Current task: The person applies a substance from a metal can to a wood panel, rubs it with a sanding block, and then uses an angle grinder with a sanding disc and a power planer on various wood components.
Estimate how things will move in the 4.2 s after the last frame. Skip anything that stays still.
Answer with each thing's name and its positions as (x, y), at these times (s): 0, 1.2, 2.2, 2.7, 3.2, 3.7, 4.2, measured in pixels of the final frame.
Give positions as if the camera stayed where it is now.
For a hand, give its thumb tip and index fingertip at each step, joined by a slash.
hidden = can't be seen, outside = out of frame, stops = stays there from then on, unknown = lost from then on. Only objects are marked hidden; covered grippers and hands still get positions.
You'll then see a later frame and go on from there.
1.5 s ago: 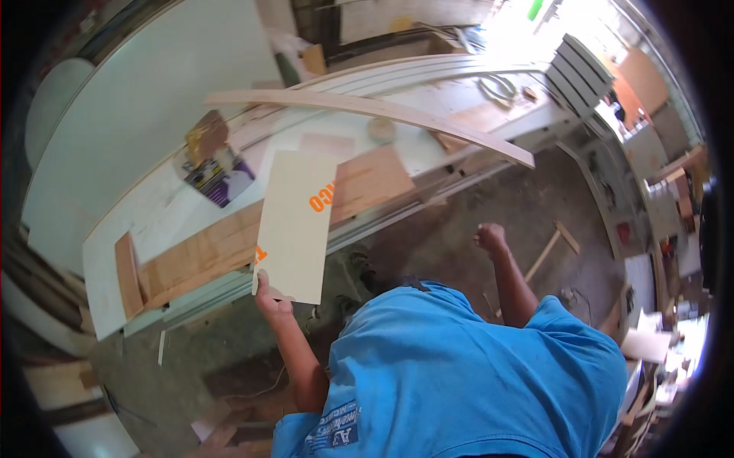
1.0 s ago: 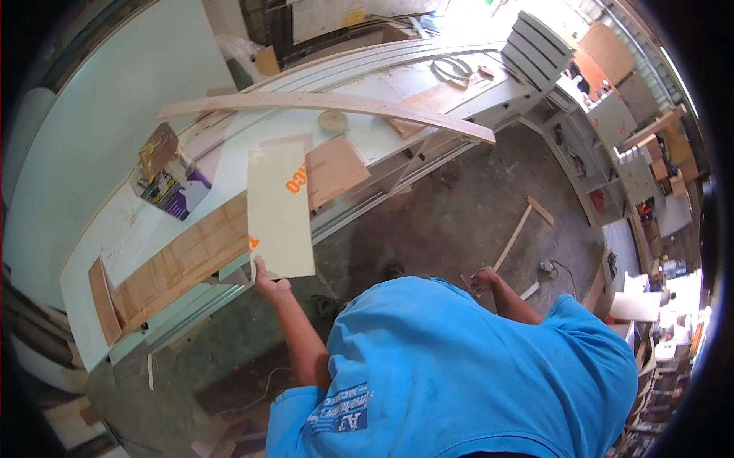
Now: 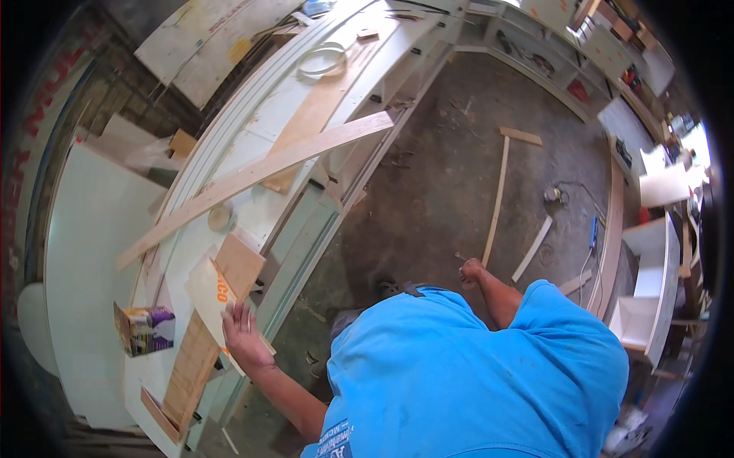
left hand: (225, 321)/(235, 308) (502, 118)/(622, 169) (552, 98)/(548, 94) (556, 124)/(552, 124) (566, 120)/(561, 119) (587, 146)/(586, 150) (576, 121)/(576, 124)
right hand: (458, 273)/(460, 276) (417, 350)/(421, 355) (491, 262)/(490, 267) (533, 201)/(529, 208) (573, 200)/(572, 203) (582, 192)/(580, 190) (562, 168)/(562, 165)

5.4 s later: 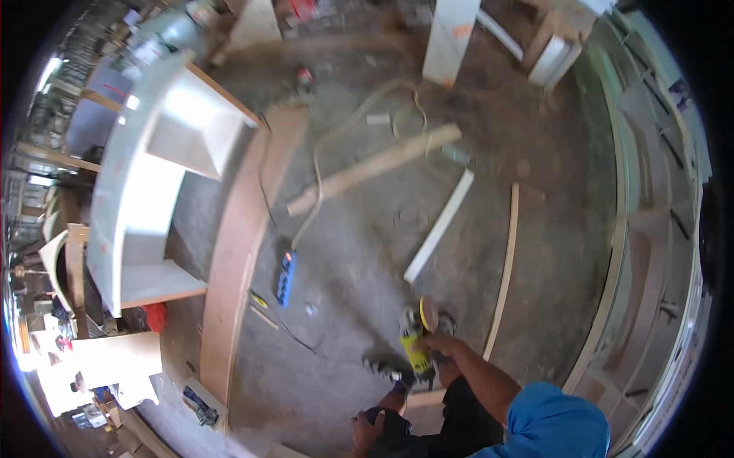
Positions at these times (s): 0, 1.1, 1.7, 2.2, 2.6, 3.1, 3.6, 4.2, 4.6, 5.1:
yellow corded angle grinder: (415, 349) outside outside outside outside outside (590, 439) (660, 359) (698, 267) hidden
yellow sanding pad with purple-brown disc: (428, 314) outside hidden hidden hidden outside (650, 406) hidden hidden hidden
left hand: (384, 412)/(357, 411) outside/(439, 437) outside outside outside outside/(552, 451) (652, 408)/(639, 384) (692, 295)/(683, 320) unknown
right hand: (413, 346)/(410, 340) outside/(569, 401) unknown

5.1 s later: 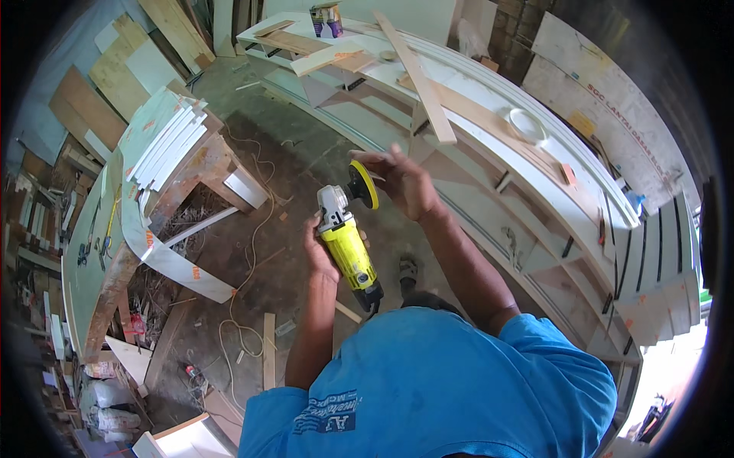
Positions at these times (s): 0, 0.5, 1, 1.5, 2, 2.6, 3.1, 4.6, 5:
yellow corded angle grinder: (347, 248) (364, 133) (347, 92) (333, 71) (336, 58) (337, 56) (335, 53) (315, 63) (304, 68)
yellow sanding pad with purple-brown disc: (364, 184) (381, 65) (350, 41) (325, 23) (333, 15) (336, 16) (333, 14) (385, 61) (385, 61)
yellow sanding pad with tan disc: (388, 56) (388, 56) (388, 56) (388, 56) hidden hidden hidden (374, 50) (299, 38)
left hand: (312, 214)/(352, 216) (332, 111)/(366, 110) (322, 79)/(351, 77) (314, 61)/(337, 58) (317, 49)/(341, 46) (318, 48)/(342, 45) (318, 46)/(339, 43) (291, 61)/(316, 54) (279, 66)/(301, 57)
right hand: (393, 144)/(361, 156) (379, 70)/(365, 71) (347, 53)/(346, 49) (335, 38)/(332, 32) (335, 23)/(333, 23) (339, 33)/(333, 24) (338, 34)/(329, 21) (371, 57)/(369, 45) (309, 43)/(290, 33)

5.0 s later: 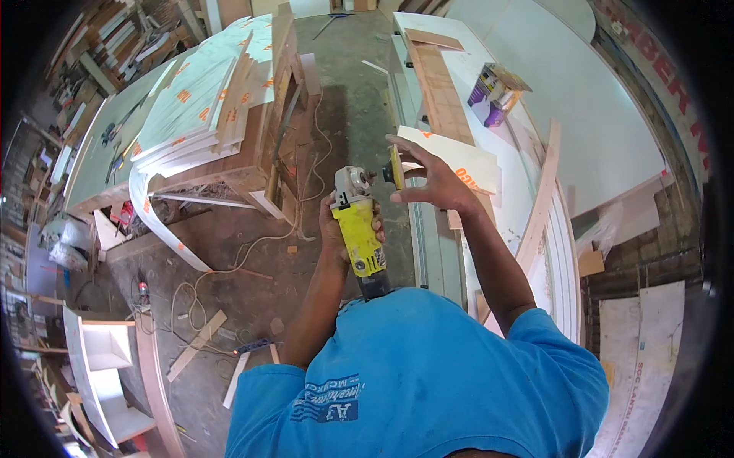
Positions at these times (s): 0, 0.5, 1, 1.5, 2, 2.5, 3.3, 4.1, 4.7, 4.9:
yellow corded angle grinder: (360, 234) (338, 245) (330, 247) stops
yellow sanding pad with tan disc: (396, 167) (350, 179) (345, 182) (348, 180) (348, 179) (352, 181) (350, 179) (352, 175) (352, 179) (351, 181)
left hand: (331, 193)/(374, 204) (307, 204)/(349, 213) (300, 208)/(342, 216) stops
right hand: (398, 202)/(394, 139) (357, 211)/(346, 147) (356, 177)/(354, 179) (357, 173)/(358, 177) (356, 170)/(364, 193) (358, 169)/(365, 150) (357, 166)/(355, 151) (359, 165)/(367, 188) (363, 175)/(353, 149) (364, 179)/(354, 152)

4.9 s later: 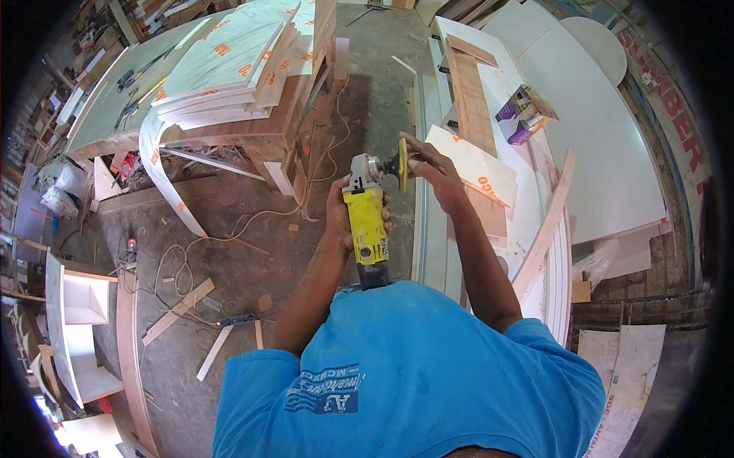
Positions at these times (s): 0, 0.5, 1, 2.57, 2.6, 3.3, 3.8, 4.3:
yellow corded angle grinder: (367, 223) (368, 224) (370, 224) (322, 232) (315, 235) (241, 314) (228, 412) outside
yellow sanding pad with tan disc: (403, 164) (404, 162) (406, 163) (349, 165) (342, 168) (205, 257) (168, 399) outside
left hand: (345, 177)/(383, 192) (347, 177)/(385, 193) (348, 176)/(387, 193) (294, 187)/(334, 196) (288, 191)/(327, 199) (197, 310)/(218, 286) (198, 425)/(198, 401) outside
right hand: (414, 164)/(407, 138) (411, 148)/(408, 168) (413, 152)/(416, 178) (391, 142)/(380, 141) (385, 146)/(375, 149) (201, 223)/(194, 227) (164, 403)/(153, 401) outside

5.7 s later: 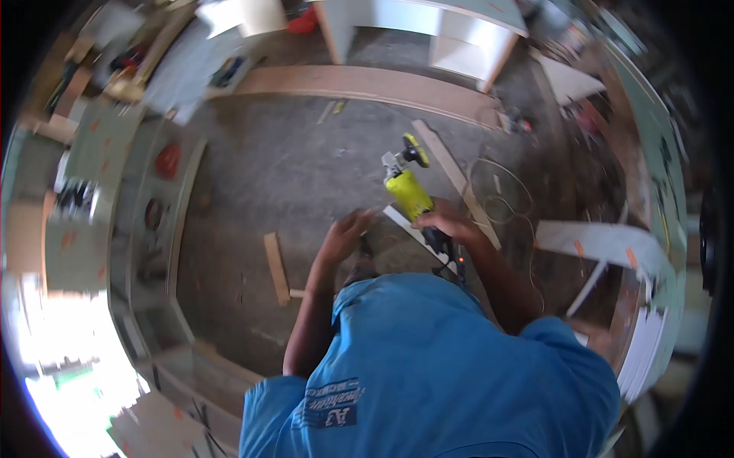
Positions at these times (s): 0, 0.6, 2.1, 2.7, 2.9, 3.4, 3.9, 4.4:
yellow corded angle grinder: (413, 200) (349, 174) (217, 260) (198, 215) (185, 205) (182, 191) (201, 140) (243, 74)
yellow sanding pad with tan disc: (415, 150) (358, 140) (193, 260) (176, 213) (166, 200) (172, 179) (202, 120) (260, 57)
left hand: (362, 212)/(366, 218) (356, 170)/(364, 186) (205, 253)/(217, 250) (185, 214)/(193, 212) (178, 201)/(186, 200) (177, 185)/(185, 186) (202, 132)/(207, 137) (245, 74)/(244, 82)
right hand: (414, 224)/(414, 219) (347, 206)/(365, 192) (233, 81)/(234, 83) (204, 97)/(204, 107) (197, 104)/(195, 112) (248, 125)/(253, 130) (285, 136)/(290, 142) (241, 66)/(242, 74)

